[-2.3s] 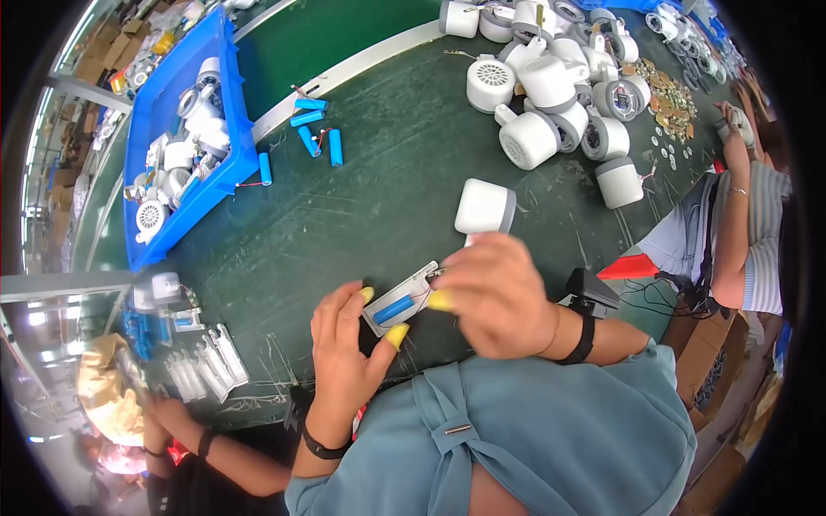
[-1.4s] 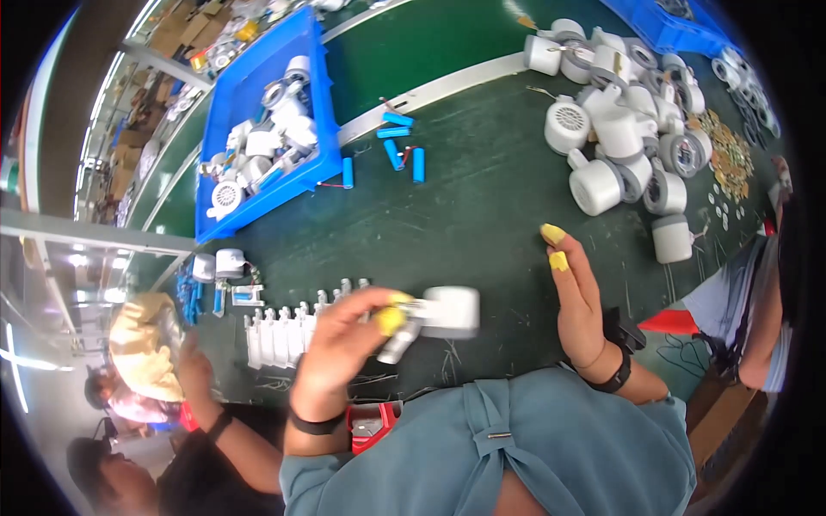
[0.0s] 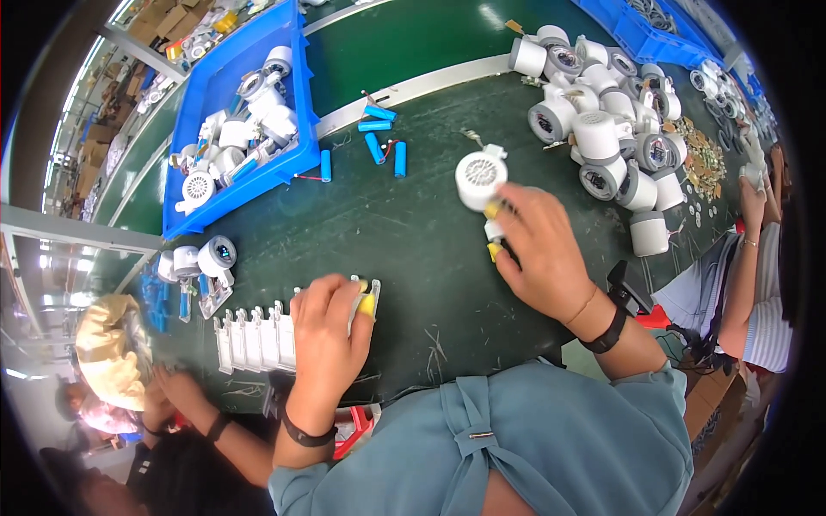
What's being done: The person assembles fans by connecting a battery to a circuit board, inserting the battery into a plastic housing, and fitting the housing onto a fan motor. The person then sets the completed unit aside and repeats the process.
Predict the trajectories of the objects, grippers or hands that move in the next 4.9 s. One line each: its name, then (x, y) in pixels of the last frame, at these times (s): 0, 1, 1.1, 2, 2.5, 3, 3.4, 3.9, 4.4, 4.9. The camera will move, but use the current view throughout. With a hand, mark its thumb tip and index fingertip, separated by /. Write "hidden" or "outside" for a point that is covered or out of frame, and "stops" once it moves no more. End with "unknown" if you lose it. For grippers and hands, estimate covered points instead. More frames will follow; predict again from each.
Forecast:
white fan motor head: (481, 179) (517, 199) (517, 197) (528, 232) (530, 239) stops
blue battery: (374, 147) (374, 147) (370, 195) hidden hidden hidden hidden hidden hidden hidden
white plastic housing: (366, 294) (358, 311) stops
white fan motor head: (503, 226) (574, 192) stops
left hand: (361, 310)/(357, 283) (348, 262)/(359, 232) (351, 245)/(363, 217) (458, 314)/(466, 297) (477, 320)/(483, 302) (472, 321)/(480, 304) (471, 316)/(476, 307) (471, 316)/(475, 305) stops
right hand: (511, 249)/(501, 214) (462, 214)/(451, 203) (460, 198)/(449, 190) (509, 290)/(493, 291) (508, 312)/(494, 309) (505, 317)/(492, 316) (501, 318)/(492, 315) (495, 318)/(494, 316) (490, 313)/(490, 306) (483, 320)/(495, 314)

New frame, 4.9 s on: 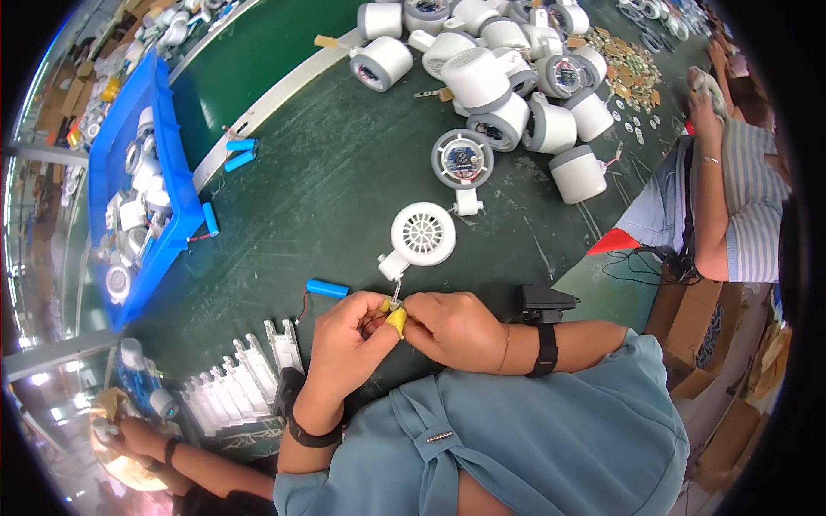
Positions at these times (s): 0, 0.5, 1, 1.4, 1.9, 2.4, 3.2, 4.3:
white fan motor head: (423, 233) (425, 235) (417, 248) (417, 248) (417, 248) (417, 248) (258, 325) (132, 347)
blue battery: hidden hidden (361, 346) (357, 360) (338, 380) (341, 368) (277, 363) (153, 359)
white plastic housing: (284, 350) (284, 350) (285, 352) (306, 362) (348, 376) (353, 359) (277, 374) (156, 360)
left hand: (397, 322)/(391, 309) (394, 319)/(387, 306) (308, 368)/(287, 354) (326, 407)/(316, 396) (355, 392)/(319, 376) (366, 381)/(327, 358) (206, 361)/(211, 332) (320, 348)/(325, 330)
right hand: (407, 325)/(418, 315) (404, 327)/(415, 317) (412, 337)/(394, 319) (386, 349)/(363, 344) (368, 365)/(357, 366) (437, 304)/(402, 285) (457, 249)/(437, 232) (444, 250)/(425, 238)

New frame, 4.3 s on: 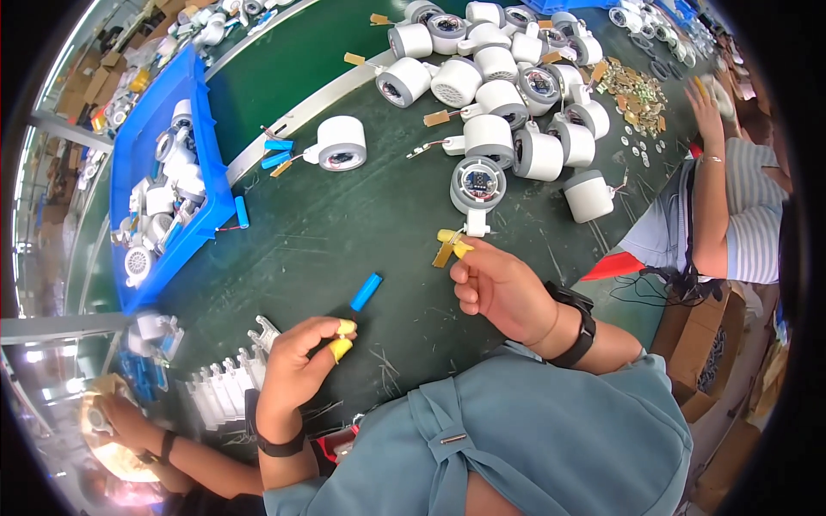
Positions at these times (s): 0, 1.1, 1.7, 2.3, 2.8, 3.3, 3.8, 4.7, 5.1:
white fan motor head: (478, 184) (408, 235) (397, 247) (396, 244) (391, 244) (393, 247) (389, 240) stops
blue battery: (365, 292) (381, 304) (397, 305) (408, 308) (403, 300) (401, 300) (404, 316) (361, 364) (371, 357)
white plastic housing: (267, 335) (267, 335) (267, 335) (267, 335) (267, 335) (267, 335) (274, 348) (362, 364) (371, 357)
left hand: (340, 345)/(347, 327) (385, 339)/(389, 319) (403, 339)/(406, 324) (405, 341)/(405, 329) (404, 338)/(401, 319) (410, 332)/(405, 314) (320, 376)/(302, 366) (378, 379)/(339, 344) (383, 370)/(356, 334)
right hand: (466, 255)/(448, 245) (434, 326)/(409, 300) (434, 328)/(423, 330) (431, 322)/(421, 320) (423, 336)/(424, 320) (420, 338)/(423, 324) (437, 337)/(425, 318) (405, 352)/(387, 348) (420, 329)/(394, 321)

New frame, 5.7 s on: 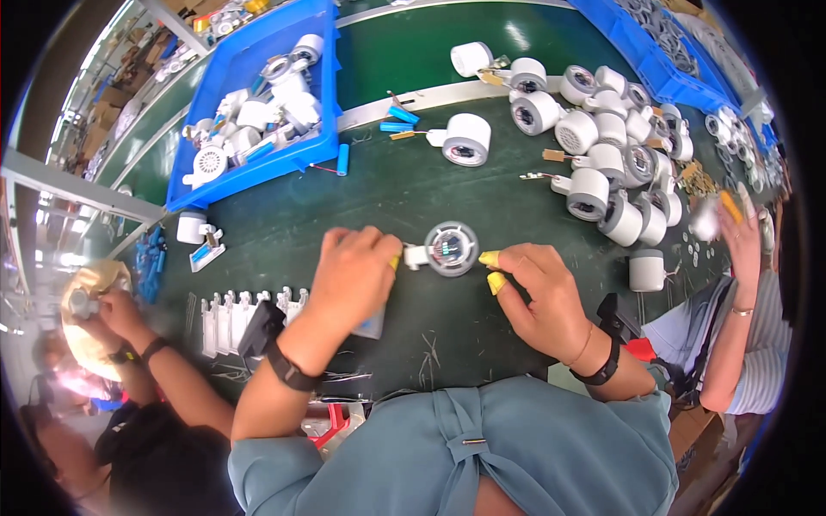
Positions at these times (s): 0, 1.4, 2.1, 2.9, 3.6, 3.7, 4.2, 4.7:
white fan motor head: (450, 248) (235, 206) stops
white plastic housing: (370, 322) (249, 256) stops
white fan motor head: (466, 139) (483, 202) (471, 223) (471, 229) (469, 226) (467, 227) (473, 219) (463, 223)
blue battery: (343, 159) (382, 276) (436, 326) (433, 323) (444, 322) (446, 322) (455, 322) (455, 322)
white fan motor head: (471, 58) (471, 58) (471, 58) (471, 58) (471, 58) (471, 58) (471, 58) (515, 77)
left hand: (386, 266)/(394, 256) (364, 259)/(364, 238) (421, 304)/(426, 287) (423, 305)/(427, 300) (442, 320)/(443, 302) (443, 320)/(443, 302) (430, 156)/(408, 118) (478, 41)/(484, 34)
right hand: (504, 281)/(495, 260) (486, 266)/(477, 252) (454, 307)/(442, 309) (455, 310)/(445, 312) (461, 308)/(452, 301) (460, 308)/(453, 302) (448, 299)/(454, 303) (434, 305)/(441, 305)

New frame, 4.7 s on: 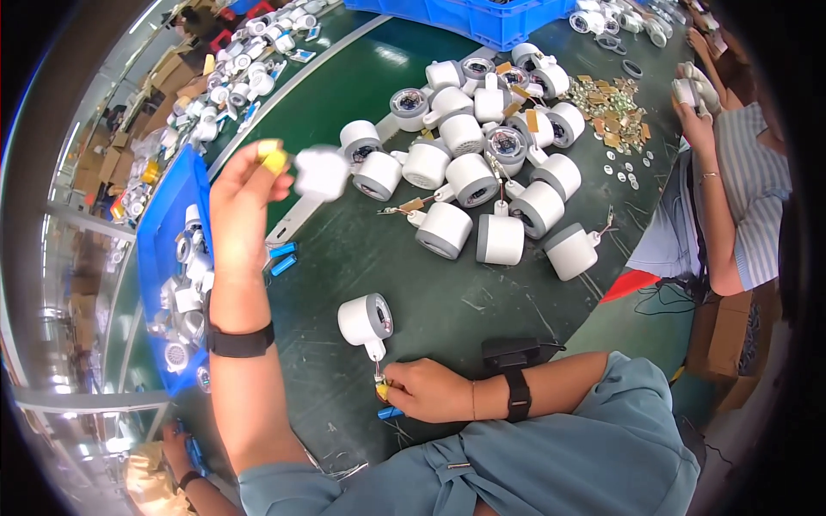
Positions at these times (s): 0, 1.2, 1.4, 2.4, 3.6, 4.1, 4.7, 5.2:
white fan motor head: (365, 319) (365, 328) (365, 328) (366, 321) (317, 446) (203, 444) (195, 435) (195, 435)
blue battery: (390, 413) (390, 413) (390, 413) (375, 429) (310, 486) (249, 450) (210, 421) (210, 421)
white plastic housing: (290, 446) (290, 446) (290, 446) (382, 426) (321, 484) (253, 448) (209, 417) (209, 417)
white fan motor head: (320, 174) (435, 178) (435, 178) (435, 178) (435, 178) (435, 178) (435, 178) hidden
white fan motor head: (443, 228) (443, 228) (443, 228) (443, 228) (443, 228) (443, 228) (460, 208) (433, 266)
blue battery: hidden hidden hidden hidden hidden (309, 358) (309, 358) (323, 395)
left hand: (274, 165)/(280, 148) (379, 396)/(373, 383) (366, 403)/(359, 386) (389, 442)/(356, 425) (290, 455)/(287, 440) (190, 441)/(183, 435) (273, 432)/(264, 421) (323, 407)/(304, 390)
right hand: (382, 392)/(391, 387) (387, 398)/(394, 389) (388, 399)/(394, 387) (407, 416)/(390, 410) (436, 377)/(418, 372) (434, 375)/(419, 371) (396, 217)/(395, 210) (417, 338)/(406, 326)

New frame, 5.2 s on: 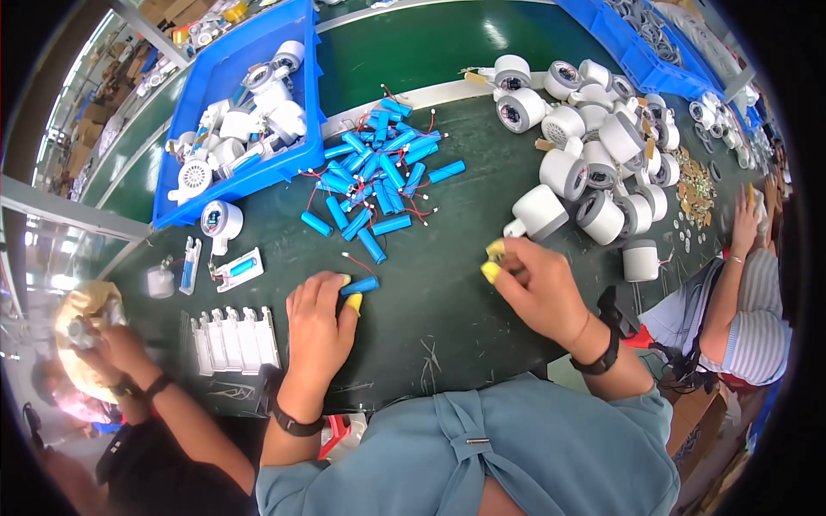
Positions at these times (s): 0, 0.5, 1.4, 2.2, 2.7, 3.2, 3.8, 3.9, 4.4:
white fan motor head: (541, 212) (529, 230) (501, 260) (504, 257) stops
blue battery: (360, 286) (363, 292) hidden hidden (418, 335) (418, 328) (410, 331) (410, 331) (412, 323)
left hand: (347, 302)/(339, 273) (371, 280)/(360, 267) (430, 329)/(435, 311) (443, 331)/(442, 316) (438, 330)/(440, 309) (441, 321)/(442, 307) (382, 324)/(384, 297) (363, 326)/(364, 301) (287, 379)/(272, 368)
right hand: (502, 267)/(497, 251) (504, 299)/(496, 285) (465, 324)/(451, 325) (463, 321)/(457, 318) (460, 324)/(461, 318) (449, 331)/(457, 322) (464, 327)/(472, 321) (469, 326)/(475, 319) (434, 356)/(428, 328)

